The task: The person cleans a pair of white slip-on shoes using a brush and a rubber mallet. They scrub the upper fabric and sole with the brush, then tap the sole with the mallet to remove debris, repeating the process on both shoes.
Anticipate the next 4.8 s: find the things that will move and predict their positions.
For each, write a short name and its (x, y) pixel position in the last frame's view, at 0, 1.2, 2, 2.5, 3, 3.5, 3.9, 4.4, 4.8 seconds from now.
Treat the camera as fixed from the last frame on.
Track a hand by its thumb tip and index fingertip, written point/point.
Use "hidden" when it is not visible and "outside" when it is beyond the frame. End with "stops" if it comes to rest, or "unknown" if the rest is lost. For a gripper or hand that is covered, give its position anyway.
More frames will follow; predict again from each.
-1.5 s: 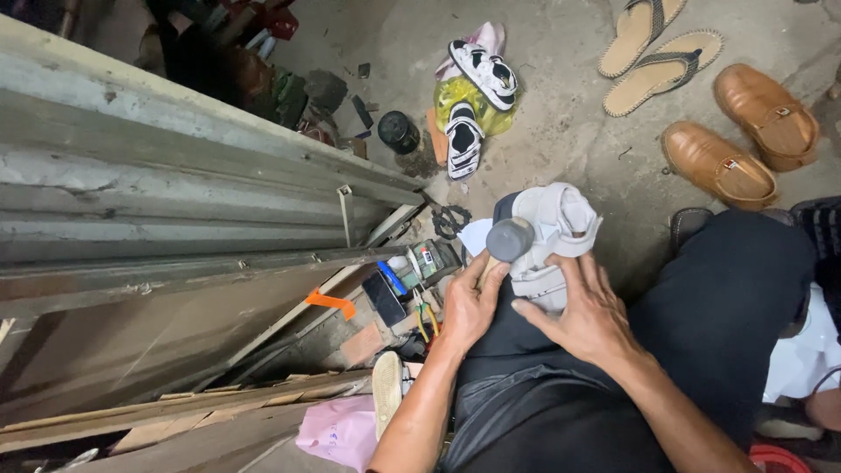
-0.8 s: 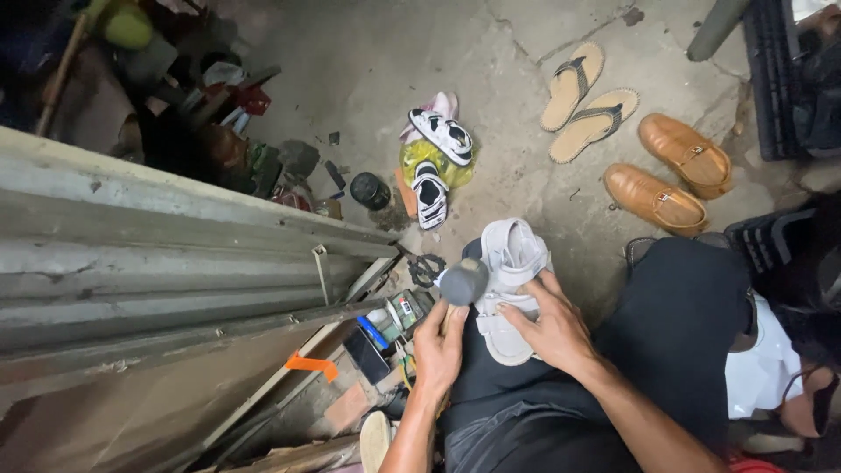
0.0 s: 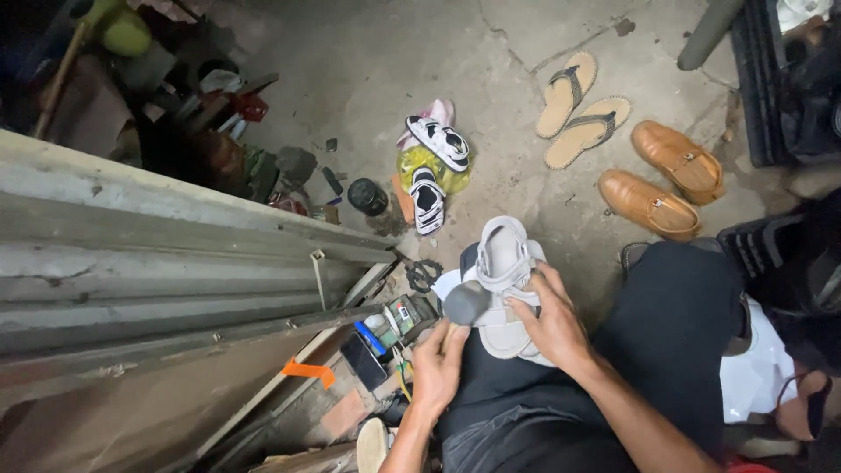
rubber mallet with wooden handle: (465, 306) (482, 336) (478, 326) (477, 333) (471, 327) (464, 311) (477, 318) (418, 295) (443, 300)
white strap sandal with beige sole: (505, 282) (506, 272) (509, 268) (519, 270) (520, 274) (509, 276) (512, 275) (497, 292) (513, 318)
left hand: (461, 332)/(458, 335) (477, 359)/(473, 369) (470, 352)/(467, 334) (471, 358)/(473, 359) (465, 349)/(456, 356) (460, 336)/(457, 326) (472, 342)/(467, 320) (424, 324)/(427, 343) (443, 325)/(439, 309)
right hand: (511, 303)/(525, 293) (508, 291)/(524, 286) (517, 282)/(535, 269) (520, 285)/(538, 260) (523, 286)/(542, 260) (515, 290)/(529, 266) (528, 280)/(531, 260) (499, 323)/(505, 265) (518, 347)/(511, 286)

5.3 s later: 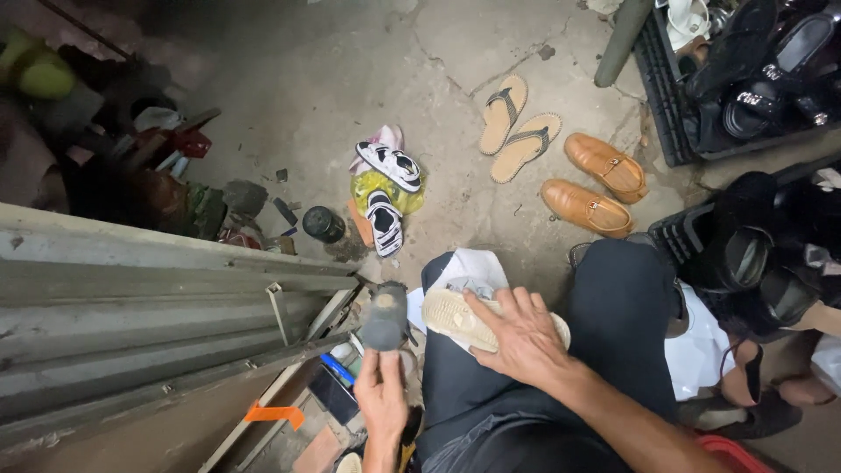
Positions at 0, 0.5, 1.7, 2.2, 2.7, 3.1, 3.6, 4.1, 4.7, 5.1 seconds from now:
rubber mallet with wooden handle: (384, 321) (416, 324) (420, 316) (399, 292) (426, 292) (401, 325) (424, 317) (409, 314) (426, 312) (445, 317)
white strap sandal with beige sole: (484, 322) (481, 332) (490, 328) (479, 298) (471, 305) (472, 311) (473, 309) (471, 291) (463, 279) (467, 277)
left hand: (392, 349)/(394, 362) (414, 351)/(410, 338) (414, 341)/(408, 353) (403, 323)/(412, 318) (425, 315)/(423, 308) (410, 351)/(413, 375) (423, 337)/(431, 348) (421, 332)/(428, 330) (425, 337)/(432, 333) (440, 342)/(440, 325)
right hand: (472, 349)/(468, 291) (473, 364)/(468, 304) (506, 326)/(512, 300) (510, 289)/(511, 266) (499, 302)/(502, 278) (497, 317)/(502, 285) (468, 310)/(487, 275) (469, 293)/(502, 270) (464, 284)/(492, 272) (482, 273)/(513, 257)

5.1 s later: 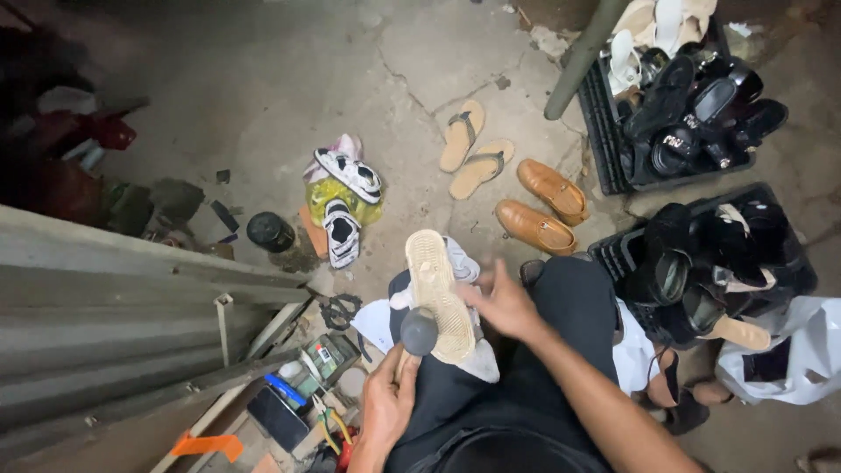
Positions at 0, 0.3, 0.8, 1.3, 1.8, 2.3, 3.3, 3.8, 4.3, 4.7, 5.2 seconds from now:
rubber mallet with wooden handle: (418, 335) (420, 342) (423, 342) (441, 371) (361, 372) (389, 352) hidden hidden hidden hidden hidden
white strap sandal with beige sole: (439, 294) (438, 300) (455, 284) (464, 284) (550, 292) (582, 325) (566, 340) (611, 353) (544, 439) (568, 460) (556, 435)
white cloth rag: (480, 360) (480, 360) (480, 360) (480, 360) (480, 360) (480, 360) (496, 318) (444, 341) (449, 392) (486, 421) (462, 333)
left hand: (414, 361)/(410, 343) (416, 365)/(407, 345) (415, 367)/(413, 361) (434, 384)/(427, 360) (363, 392)/(367, 392) (394, 399)/(389, 397) (475, 321)/(483, 323) (353, 375)/(360, 370) (362, 390)/(363, 382) (395, 365)/(388, 350) (369, 317)/(366, 309)
right hand: (457, 290)/(482, 275) (416, 270)/(444, 238) (457, 239)/(483, 238) (469, 249)/(485, 247) (567, 253)/(554, 240) (599, 284)/(585, 272) (594, 313)/(594, 302) (631, 300)/(613, 297) (488, 396)/(488, 394) (522, 406)/(523, 422) (511, 380)/(497, 374)

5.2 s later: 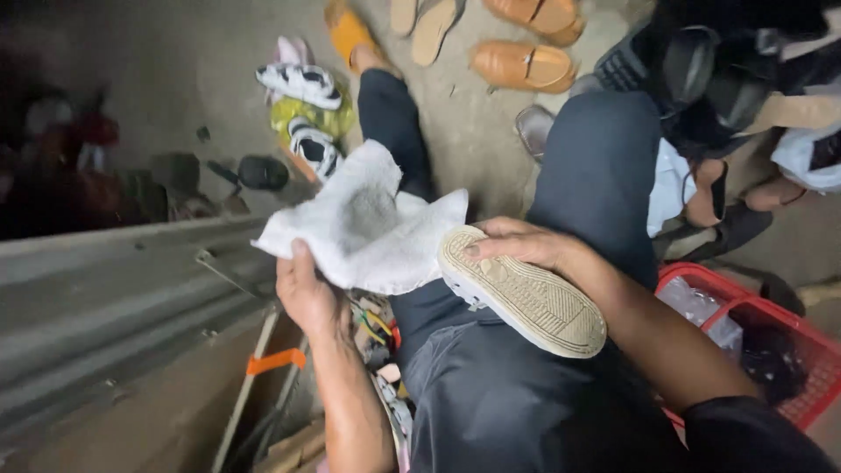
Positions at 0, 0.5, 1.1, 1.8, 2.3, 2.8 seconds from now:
white strap sandal with beige sole: (522, 292) (500, 283) (500, 284) (494, 260) (479, 178) (339, 235)
white cloth rag: (365, 226) (383, 233) (412, 243) (393, 220) (371, 224) (383, 265)
left hand: (294, 235)/(296, 227) (367, 282)/(352, 265) (393, 201)/(385, 196) (369, 252)/(367, 249) (387, 272)/(391, 284) (345, 321)/(341, 290)
right hand: (459, 253)/(460, 248) (445, 254)/(447, 246) (434, 261)/(437, 245) (435, 234)/(433, 228) (475, 116)/(454, 131) (349, 211)/(345, 179)

